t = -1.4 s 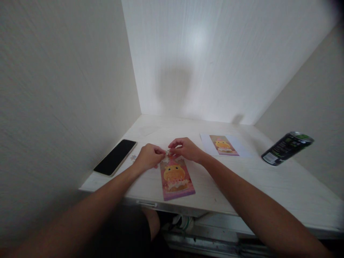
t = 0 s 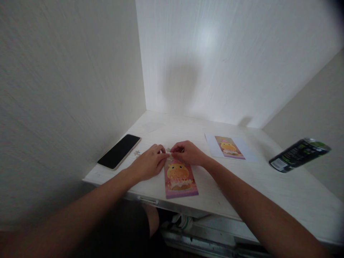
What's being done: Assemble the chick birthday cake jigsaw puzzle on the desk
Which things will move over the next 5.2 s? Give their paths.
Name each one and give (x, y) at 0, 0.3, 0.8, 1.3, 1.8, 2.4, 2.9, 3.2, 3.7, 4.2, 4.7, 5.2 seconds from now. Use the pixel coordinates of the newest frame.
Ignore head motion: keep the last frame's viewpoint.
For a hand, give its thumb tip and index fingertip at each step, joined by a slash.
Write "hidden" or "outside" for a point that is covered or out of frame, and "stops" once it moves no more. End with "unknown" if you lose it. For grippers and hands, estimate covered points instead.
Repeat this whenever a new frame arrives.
small jigsaw piece: hidden hidden hidden hidden hidden hidden hidden (137, 157) (137, 157) (139, 155) (167, 154) (169, 156)
left hand: (167, 160)/(171, 158) (167, 160)/(171, 158) (166, 160)/(170, 158) (165, 161)/(170, 159) (166, 160)/(169, 158) (166, 161)/(170, 159) (149, 148)/(156, 144) (132, 154)/(141, 152) (134, 157)/(142, 154) (134, 158)/(141, 159) (163, 156)/(168, 153) (168, 159)/(169, 157)
right hand: (174, 155)/(171, 155) (174, 156)/(171, 156) (172, 159)/(170, 158) (172, 162)/(170, 161) (175, 171)/(168, 160) (175, 168)/(168, 158) (177, 153)/(170, 150) (175, 154)/(167, 151) (177, 151)/(170, 148) (176, 151)/(169, 147) (173, 160)/(170, 158) (175, 162)/(171, 156)

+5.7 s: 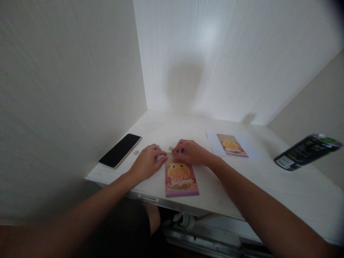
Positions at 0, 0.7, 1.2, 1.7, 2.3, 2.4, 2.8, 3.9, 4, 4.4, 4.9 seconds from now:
small jigsaw piece: hidden hidden hidden hidden (135, 153) (135, 153) (136, 151) (134, 153) (136, 151) (142, 154) (145, 156)
small jigsaw piece: (137, 153) (137, 153) (137, 153) (137, 153) (137, 153) (137, 153) (137, 153) (123, 157) (121, 156) (127, 159) (132, 161)
left hand: (167, 157)/(168, 155) (168, 158)/(171, 155) (168, 162)/(170, 161) (161, 157)/(165, 156) (134, 152)/(139, 149) (134, 151)/(139, 149) (135, 153)/(139, 156) (135, 153)/(140, 151) (138, 153)/(143, 151) (145, 157)/(150, 154) (147, 158)/(152, 155)
right hand: (174, 160)/(172, 153) (174, 160)/(171, 155) (174, 160)/(171, 156) (175, 149)/(169, 146) (183, 145)/(177, 141) (183, 145)/(178, 141) (181, 144)/(176, 143) (143, 160)/(141, 155) (141, 158)/(143, 151) (144, 161)/(148, 150) (147, 162)/(149, 152)

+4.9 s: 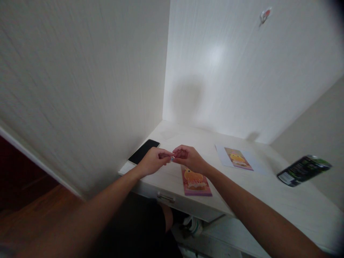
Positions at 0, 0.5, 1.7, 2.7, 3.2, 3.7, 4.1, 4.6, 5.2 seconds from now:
chick birthday cake jigsaw puzzle: (195, 179) (195, 179) (195, 179) (195, 179) (195, 179) (195, 179) (190, 175) stops
small jigsaw piece: (171, 157) (174, 157) (195, 161) (194, 160) (195, 161) hidden hidden hidden hidden
small jigsaw piece: (174, 157) (177, 157) (199, 160) (198, 159) (199, 160) hidden hidden hidden hidden
left hand: (173, 159)/(175, 157) (176, 160)/(176, 157) (194, 182)/(196, 170) (196, 181)/(200, 164) (196, 182)/(199, 166) (197, 182)/(199, 166) (194, 182)/(196, 165) stops
right hand: (173, 162)/(174, 154) (174, 161)/(176, 157) (197, 162)/(196, 162) (196, 161)/(195, 160) (197, 160)/(196, 161) (197, 156)/(193, 153) (195, 156)/(192, 153) (197, 159)/(195, 158) (196, 158)/(194, 156)

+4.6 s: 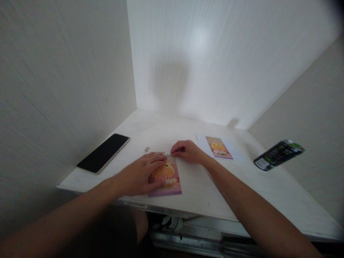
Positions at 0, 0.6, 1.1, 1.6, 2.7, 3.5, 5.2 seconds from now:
small jigsaw piece: (147, 150) (147, 150) (148, 147) (167, 148) hidden hidden hidden
black smartphone: (105, 153) (105, 153) (105, 153) (105, 153) (105, 153) (112, 149) (117, 157)
left hand: (165, 185)/(168, 164) (165, 186)/(168, 165) (149, 147)/(149, 150) (162, 147)/(165, 148) (155, 148)/(159, 140) (123, 153)/(109, 135) (169, 205)/(168, 208)
right hand: (173, 155)/(172, 154) (173, 153)/(170, 151) (173, 149)/(170, 147) (173, 157)/(171, 148) (171, 159)/(171, 157) (183, 140)/(181, 134) (178, 144)/(175, 144)

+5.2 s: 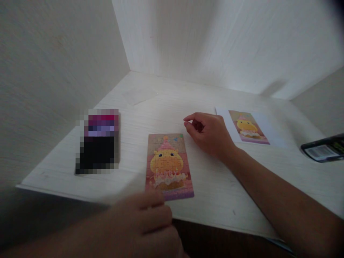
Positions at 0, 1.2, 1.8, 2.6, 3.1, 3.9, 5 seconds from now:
chick birthday cake jigsaw puzzle: (168, 166) (167, 167) (168, 166) (169, 159) (167, 156) stops
left hand: (174, 230)/(173, 236) (170, 229)/(180, 157) (176, 205)/(180, 164) (191, 166)/(176, 154) (192, 164)/(177, 154) (193, 186)/(183, 161) (197, 200)/(188, 158)
right hand: (188, 124)/(184, 123) (189, 124)/(193, 127) (185, 138)/(194, 147) (180, 151)/(188, 150) (181, 149)/(186, 148) (181, 151)/(185, 146) (181, 149)/(182, 147)

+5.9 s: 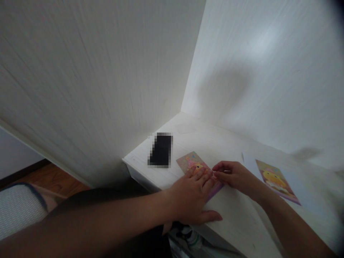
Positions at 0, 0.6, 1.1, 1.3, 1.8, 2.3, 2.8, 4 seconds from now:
chick birthday cake jigsaw puzzle: (199, 175) (201, 175) (203, 175) (204, 175) (208, 176) (205, 175) (206, 173) (207, 171)
left hand: (225, 221)/(219, 178) (219, 224)/(223, 182) (220, 229)/(225, 182) (220, 230)/(227, 184) (200, 185)/(206, 179) (209, 193)/(208, 191) (205, 186)/(208, 190) (206, 187)/(211, 189)
right hand: (214, 173)/(213, 174) (221, 160)/(220, 158) (221, 164)/(219, 161) (222, 164)/(220, 160) (223, 165)/(219, 164) (212, 161)/(214, 164) stops

